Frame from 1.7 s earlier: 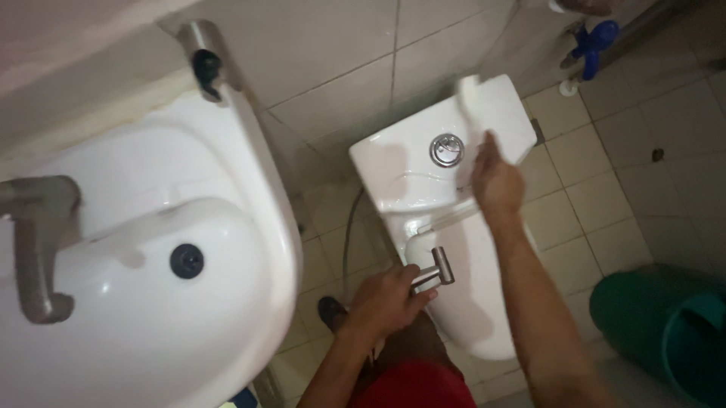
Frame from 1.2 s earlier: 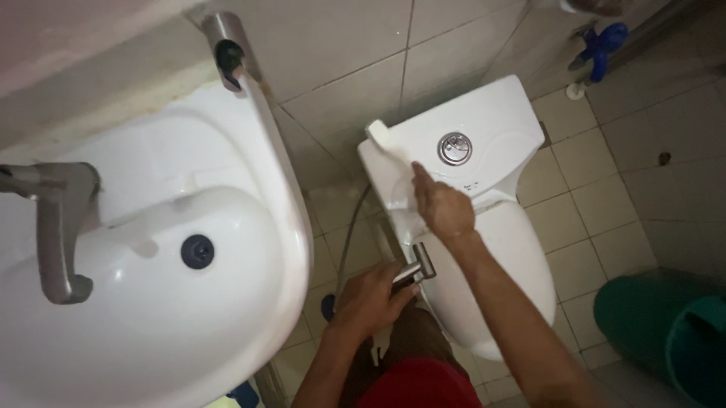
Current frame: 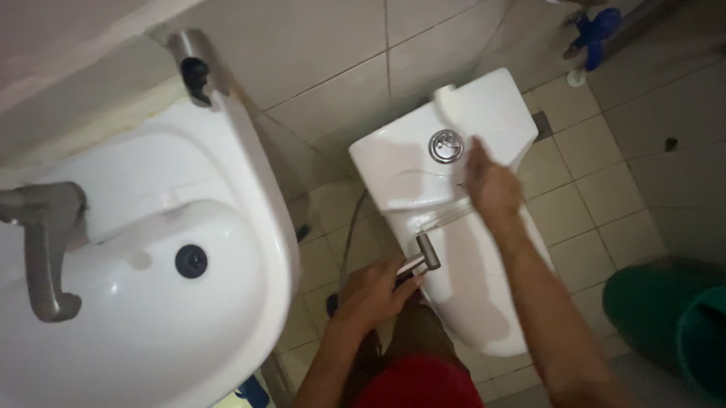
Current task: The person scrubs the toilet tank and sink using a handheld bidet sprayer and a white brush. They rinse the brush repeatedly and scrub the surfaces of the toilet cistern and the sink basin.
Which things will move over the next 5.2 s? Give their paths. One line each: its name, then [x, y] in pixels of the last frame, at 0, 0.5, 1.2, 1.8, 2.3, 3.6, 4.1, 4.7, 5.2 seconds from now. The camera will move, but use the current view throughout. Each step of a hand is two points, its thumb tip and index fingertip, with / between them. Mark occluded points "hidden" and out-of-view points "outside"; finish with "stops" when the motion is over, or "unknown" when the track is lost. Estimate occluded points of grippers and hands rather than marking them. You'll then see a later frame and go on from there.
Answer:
white scrub brush: [456, 117] [399, 173] [423, 192] [517, 161] [512, 121] [496, 179] [501, 182] [538, 149] [528, 217]
metal handheld bidet sprayer: [416, 261] [406, 263] [430, 259] [436, 272] [425, 279] [420, 291] [439, 283] [434, 286] [408, 314]
left hand: [420, 278]/[406, 263] [412, 280]/[398, 265] [433, 283]/[416, 262] [441, 295]/[421, 279] [430, 303]/[412, 286] [425, 316]/[407, 302] [443, 308]/[423, 292] [437, 310]/[418, 291] [406, 339]/[397, 309]
right hand: [471, 155]/[473, 140] [424, 211]/[422, 188] [449, 228]/[449, 204] [535, 199]/[539, 182] [522, 157]/[528, 143] [514, 220]/[519, 202] [509, 223]/[516, 206] [544, 188]/[550, 175] [518, 263]/[536, 253]

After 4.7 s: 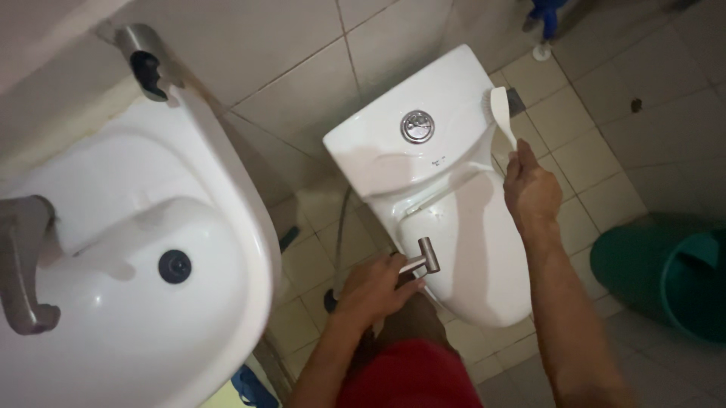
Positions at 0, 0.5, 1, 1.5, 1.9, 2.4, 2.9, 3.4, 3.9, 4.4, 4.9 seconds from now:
white scrub brush: [504, 120] [500, 186] [399, 197] [375, 152] [362, 144] [365, 150] [409, 121] [428, 107] [354, 139] [472, 59] [418, 112]
metal handheld bidet sprayer: [416, 263] [394, 293] [389, 304] [398, 257] [394, 252] [396, 248] [380, 263] [383, 251] [387, 253] [393, 257] [394, 256]
left hand: [421, 285]/[402, 270] [394, 317]/[384, 290] [386, 334]/[374, 301] [398, 288]/[381, 258] [392, 277]/[382, 247] [394, 277]/[385, 251] [383, 293]/[364, 268] [379, 280]/[366, 261] [384, 279]/[368, 263] [388, 286]/[373, 264] [389, 281]/[375, 267]
right hand: [512, 157]/[517, 144] [495, 232]/[512, 221] [410, 255]/[416, 231] [395, 183]/[399, 166] [387, 175]/[390, 159] [388, 191]/[390, 167] [434, 153]/[437, 141] [440, 139]/[446, 130] [381, 177]/[382, 156] [488, 87]/[496, 77] [428, 151]/[438, 135]

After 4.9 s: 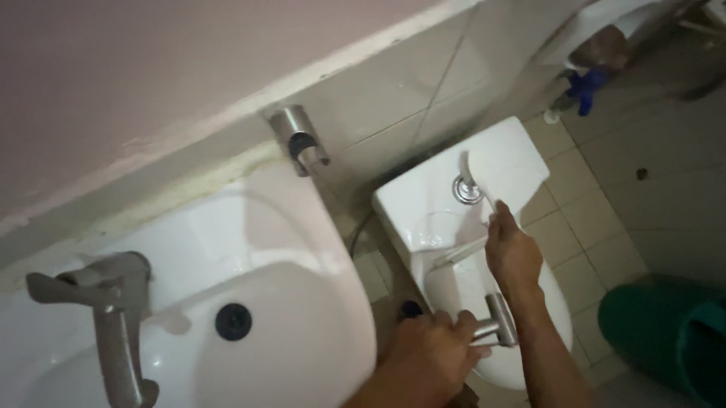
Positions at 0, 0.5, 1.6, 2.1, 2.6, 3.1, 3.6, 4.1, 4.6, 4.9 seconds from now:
white scrub brush: [482, 181] [470, 172] [438, 164] [422, 176] [507, 127] [419, 180] [463, 156] [521, 147] [401, 203] [411, 192]
metal handheld bidet sprayer: [488, 326] [504, 339] [497, 324] [490, 321] [490, 325] [488, 323] [488, 322] [484, 319] [483, 313] [482, 311]
left hand: [487, 353]/[466, 336] [495, 368]/[473, 345] [501, 358]/[465, 331] [491, 356]/[458, 335] [493, 362]/[456, 336] [495, 357]/[469, 327] [494, 359]/[459, 330] [489, 355]/[456, 328] [490, 345]/[457, 321] [491, 343]/[457, 322]
right hand: [493, 219]/[499, 203] [477, 210]/[484, 194] [454, 197]/[459, 183] [447, 208]/[447, 190] [515, 161]/[522, 145] [431, 222]/[435, 200] [479, 192]/[481, 174] [526, 180]/[529, 165] [422, 246]/[421, 222] [435, 228]/[434, 207]

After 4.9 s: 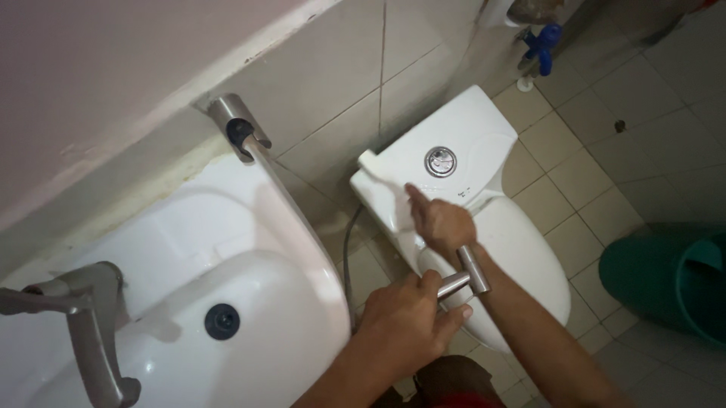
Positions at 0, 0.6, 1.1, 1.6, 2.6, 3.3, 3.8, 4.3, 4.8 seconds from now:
white scrub brush: [385, 173] [485, 104] [417, 161] [397, 183] [419, 150] [446, 130] [488, 108] [397, 175] [431, 143]
right hand: [413, 206]/[411, 185] [500, 134]/[503, 120] [435, 203]/[438, 178] [422, 217]/[422, 194] [437, 185]/[439, 173] [467, 164]/[470, 141] [495, 139]/[499, 123] [420, 214]/[420, 191] [455, 176]/[457, 154]

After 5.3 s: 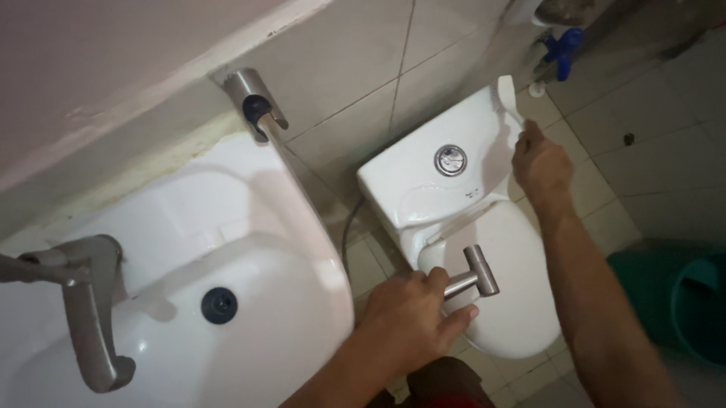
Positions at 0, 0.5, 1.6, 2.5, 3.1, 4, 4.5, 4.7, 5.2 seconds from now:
white scrub brush: [512, 105] [415, 160] [497, 107] [445, 134] [382, 189] [504, 119] [421, 158] [404, 184] [431, 221]
right hand: [521, 135]/[525, 122] [433, 198]/[434, 175] [512, 139]/[516, 126] [459, 175]/[462, 154] [410, 227]/[408, 205] [509, 157]/[515, 142] [437, 200]/[441, 179] [426, 227]/[426, 204] [465, 284]/[462, 259]

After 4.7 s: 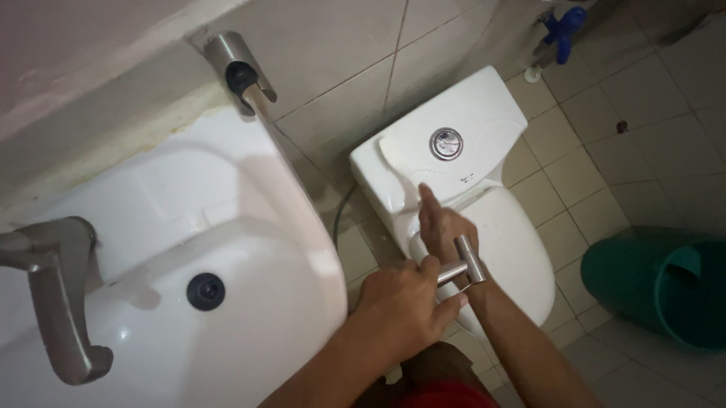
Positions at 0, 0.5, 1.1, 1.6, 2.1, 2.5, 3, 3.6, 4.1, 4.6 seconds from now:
white scrub brush: [400, 165] [428, 204] [426, 183] [426, 205] [444, 184] [407, 188] [431, 202] [488, 176] [502, 125] [492, 155]
right hand: [423, 211]/[423, 187] [460, 269]/[458, 244] [449, 232]/[449, 204] [458, 267]/[452, 234] [467, 237]/[467, 205] [441, 232]/[432, 221] [461, 267]/[459, 227] [497, 223]/[503, 202] [500, 169]/[510, 151] [492, 201]/[502, 182]

